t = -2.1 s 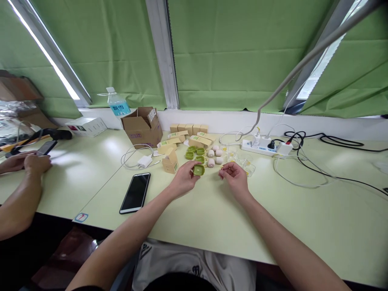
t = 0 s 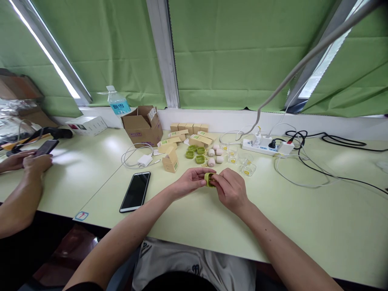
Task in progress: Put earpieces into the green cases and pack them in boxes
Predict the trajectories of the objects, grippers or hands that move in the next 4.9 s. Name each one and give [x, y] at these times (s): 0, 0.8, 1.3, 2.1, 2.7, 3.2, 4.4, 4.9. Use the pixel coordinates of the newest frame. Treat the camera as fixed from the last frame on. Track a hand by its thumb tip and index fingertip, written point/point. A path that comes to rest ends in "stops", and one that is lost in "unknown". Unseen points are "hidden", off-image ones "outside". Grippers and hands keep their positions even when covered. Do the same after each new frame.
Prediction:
green case base: [209, 179] [209, 176] [209, 176] [209, 177] [198, 161] [199, 163] [205, 168] [207, 169]
white earpiece: [219, 159] [219, 159] [219, 159] [219, 159] [219, 159] [219, 159] [213, 167] [214, 167]
left hand: [207, 183]/[216, 172] [203, 178]/[212, 167] [205, 179]/[212, 167] [205, 180]/[211, 169] [195, 165]/[197, 156] [196, 167]/[198, 156] [206, 171]/[208, 161] [209, 173]/[207, 162]
right hand: [214, 178]/[212, 180] [213, 184]/[210, 177] [214, 181]/[206, 176] [212, 181]/[205, 179] [242, 161]/[240, 157] [222, 160]/[220, 158] [209, 169]/[207, 167] [210, 166]/[208, 169]

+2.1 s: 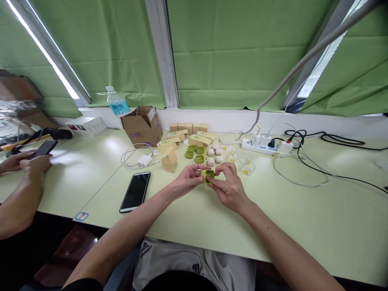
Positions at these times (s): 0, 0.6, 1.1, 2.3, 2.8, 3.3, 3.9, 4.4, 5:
green case base: [209, 176] [198, 161] [198, 163] [205, 168] stops
white earpiece: [219, 159] [219, 159] [218, 159] [212, 167] stops
left hand: [205, 179]/[210, 169] [194, 165]/[196, 155] [195, 167]/[198, 156] [205, 171]/[207, 161] [208, 173]/[206, 162] [209, 172]/[206, 160] [207, 171]/[206, 159] [205, 169]/[205, 158] [208, 171]/[207, 160]
right hand: [211, 181]/[204, 179] [241, 160]/[239, 157] [222, 160]/[219, 157] [208, 168]/[206, 166] [209, 166]/[207, 169] [210, 164]/[207, 165] [209, 165]/[206, 166] [211, 164]/[209, 169] [211, 165]/[208, 169]

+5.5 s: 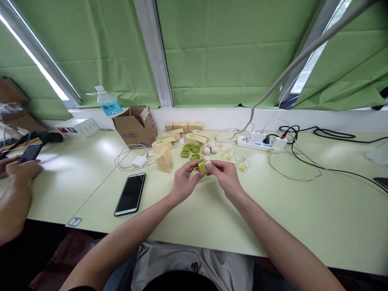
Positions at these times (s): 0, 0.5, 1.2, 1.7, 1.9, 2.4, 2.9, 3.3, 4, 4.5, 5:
green case base: [202, 167] [203, 167] [196, 161] [190, 158] [190, 158] [190, 159] [195, 162] [198, 165] [202, 167] [204, 168] [212, 162]
small yellow loop: [196, 169] [196, 169] hidden hidden hidden hidden [189, 164] [192, 165] [196, 167] [198, 169] [211, 156]
white earpiece: [209, 166] [207, 165] [202, 159] [195, 157] [194, 157] [195, 159] [201, 163] [204, 165] [207, 166] [206, 164] [205, 162]
clear plastic case lid: [244, 165] [244, 165] [244, 165] [244, 165] [244, 164] [238, 166] [213, 163] [208, 166] [208, 167] [206, 171] [203, 162]
left hand: [205, 172]/[202, 160] [205, 173]/[201, 161] [198, 165]/[194, 155] [190, 160]/[188, 151] [190, 160]/[188, 151] [192, 162]/[189, 152] [196, 167]/[195, 154] [198, 168]/[198, 157] [199, 168]/[199, 163] [202, 170]/[203, 165] [155, 153]/[153, 141]
right hand: [204, 163]/[203, 165] [204, 164]/[202, 163] [205, 162]/[207, 152] [245, 169]/[250, 161] [245, 167]/[248, 159] [239, 171]/[239, 163] [212, 169]/[208, 155] [206, 171]/[205, 159] [204, 171]/[201, 160] [204, 174]/[201, 163] [210, 164]/[210, 156]

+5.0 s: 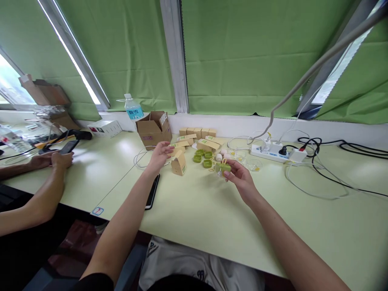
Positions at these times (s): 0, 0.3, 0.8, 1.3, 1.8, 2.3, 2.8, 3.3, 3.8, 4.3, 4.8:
small kraft box: [178, 163] [186, 173] [215, 193] [215, 186] stops
green case base: [225, 168] [230, 166] [217, 174] [224, 174] [229, 171] [221, 177] [217, 181] [216, 182] [217, 184] hidden hidden
small yellow loop: [224, 162] [233, 162] [234, 165] [234, 168] [235, 172] hidden hidden hidden hidden hidden hidden
clear plastic case lid: [217, 168] [220, 168] [211, 177] [217, 174] [221, 172] [214, 178] hidden hidden hidden hidden hidden
left hand: [170, 155]/[170, 145] [186, 165]/[184, 161] [212, 185]/[214, 181] [208, 183]/[211, 179] [208, 183]/[211, 182] [209, 182]/[214, 171] [210, 181]/[214, 171] [210, 181]/[214, 171] [212, 179]/[211, 172] [210, 181]/[214, 178] [213, 183]/[213, 184]
right hand: [223, 171]/[223, 162] [225, 170]/[229, 160] [212, 185]/[213, 167] [221, 183]/[217, 168] [223, 179]/[222, 165] [223, 185]/[215, 170] [221, 188]/[215, 177] [219, 189]/[215, 180] [233, 176]/[229, 167] [221, 184]/[221, 179] [222, 184]/[221, 185]

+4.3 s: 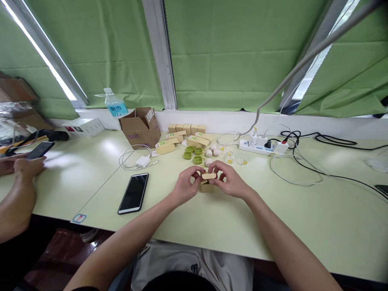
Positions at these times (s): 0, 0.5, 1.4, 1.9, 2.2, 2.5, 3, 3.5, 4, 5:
small kraft box: [207, 184] [207, 184] [205, 184] [205, 184] [206, 179] [205, 180] [205, 178] [191, 150] [171, 131] [172, 130]
left hand: [201, 177]/[205, 174] [203, 179]/[204, 180] [201, 180]/[203, 181] [201, 180]/[202, 181] [183, 146]/[180, 135] [180, 141]/[176, 132] [186, 145]/[182, 137] [191, 155]/[191, 144] [173, 140]/[169, 131] [175, 138]/[176, 134]
right hand: [211, 180]/[211, 175] [212, 179]/[211, 180] [209, 180]/[210, 185] [210, 184]/[209, 183] [208, 190]/[206, 171] [209, 187]/[205, 177] [207, 186]/[205, 175] [207, 176]/[209, 153] [205, 182]/[200, 164] [204, 186]/[196, 170]

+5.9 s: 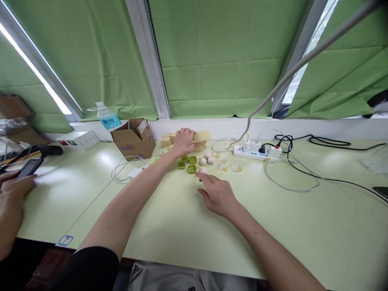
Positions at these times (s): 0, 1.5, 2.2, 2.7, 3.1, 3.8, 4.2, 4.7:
kraft box with green label: [199, 141] [199, 166] [201, 168] [198, 169] [195, 169] [197, 169] [195, 170] [199, 196]
left hand: [197, 144]/[196, 135] [195, 185]/[198, 169] [197, 192]/[199, 171] [197, 184]/[193, 170] [195, 182]/[191, 172] [197, 181]/[191, 175] [196, 180]/[191, 163] [194, 207]/[199, 187]
right hand: [202, 189]/[196, 176] [204, 183]/[202, 167] [205, 178]/[206, 163] [203, 182]/[202, 167] [198, 188]/[200, 169] [199, 185]/[199, 171] [198, 187]/[197, 175] [220, 170]/[224, 164]

